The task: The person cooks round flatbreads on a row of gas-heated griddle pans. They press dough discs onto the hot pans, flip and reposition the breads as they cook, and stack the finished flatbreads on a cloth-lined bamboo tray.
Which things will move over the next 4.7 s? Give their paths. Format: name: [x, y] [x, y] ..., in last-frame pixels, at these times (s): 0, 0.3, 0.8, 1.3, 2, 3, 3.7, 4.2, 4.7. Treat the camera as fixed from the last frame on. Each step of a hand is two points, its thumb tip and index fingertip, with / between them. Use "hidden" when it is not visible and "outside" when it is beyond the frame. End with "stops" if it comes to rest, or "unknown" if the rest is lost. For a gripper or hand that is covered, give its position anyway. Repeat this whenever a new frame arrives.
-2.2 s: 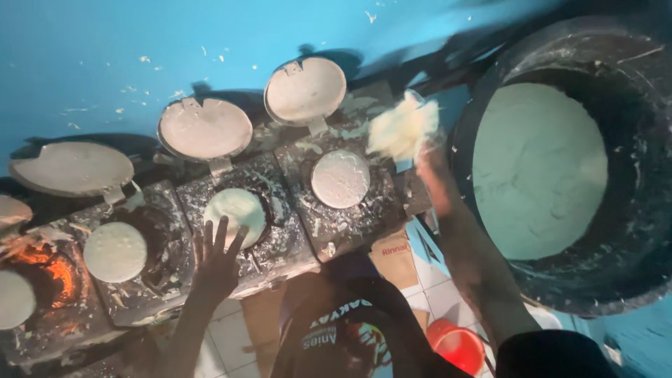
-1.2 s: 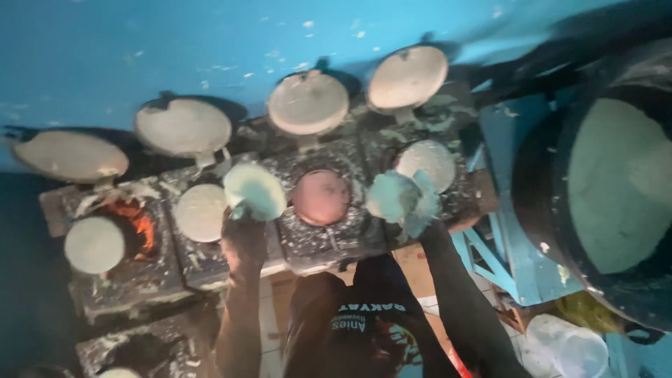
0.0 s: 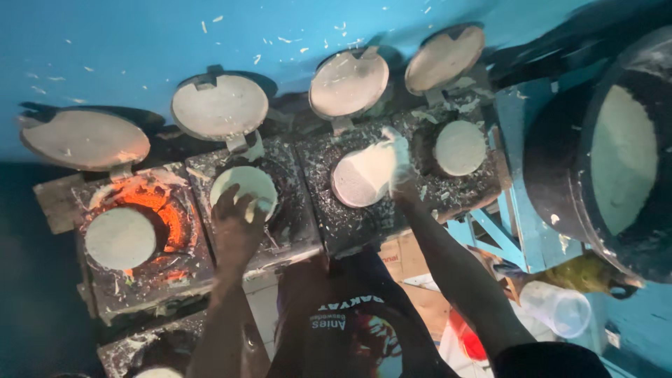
lump of white dough: [380, 165] [367, 174] [421, 124] [414, 137] [246, 185] [250, 184] [283, 155] [290, 168] [131, 215]
stack of thin round flatbreads: [244, 194] [239, 196] [234, 199] [233, 195] [118, 229] [122, 230] [124, 232] [83, 237] outside
left hand: [262, 208]/[253, 195] [281, 205]/[250, 190] [276, 213]/[247, 201] [251, 208]/[241, 199] [137, 246]/[129, 234] [167, 235]/[139, 232] [175, 236]/[139, 234] [95, 255]/[79, 249] outside
right hand: [370, 172]/[372, 162] [353, 190]/[351, 179] [411, 127]/[406, 121] [417, 127]/[393, 136] [234, 213]/[230, 198] [243, 197]/[239, 177] [279, 145]/[271, 135] [278, 130]/[263, 138] [124, 232]/[120, 212]

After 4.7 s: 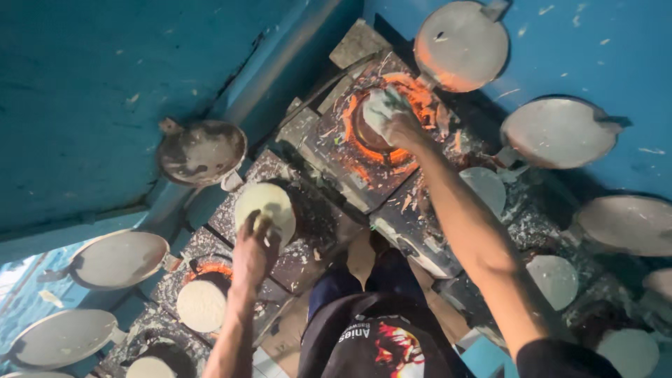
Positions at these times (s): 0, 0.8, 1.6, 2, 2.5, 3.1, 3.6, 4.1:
lump of white dough: [384, 110] [399, 116] [428, 99] [438, 102] [379, 174] [271, 211] [274, 213] [278, 207]
stack of thin round flatbreads: [264, 213] [270, 215] [265, 221] [263, 221] [265, 211] [203, 296] [209, 291] [209, 291]
left hand: [273, 232]/[272, 216] [289, 239]/[272, 224] [289, 253]/[275, 235] [290, 259]/[273, 238] [271, 239]/[253, 223] [223, 325]/[213, 310] [237, 313]/[219, 301] [237, 309]/[218, 299]
right hand: [372, 114]/[378, 99] [389, 128]/[398, 110] [421, 109]/[432, 94] [421, 101]/[433, 88] [388, 154]/[373, 149] [264, 232]/[259, 216] [266, 232]/[249, 208] [279, 210]/[262, 187]

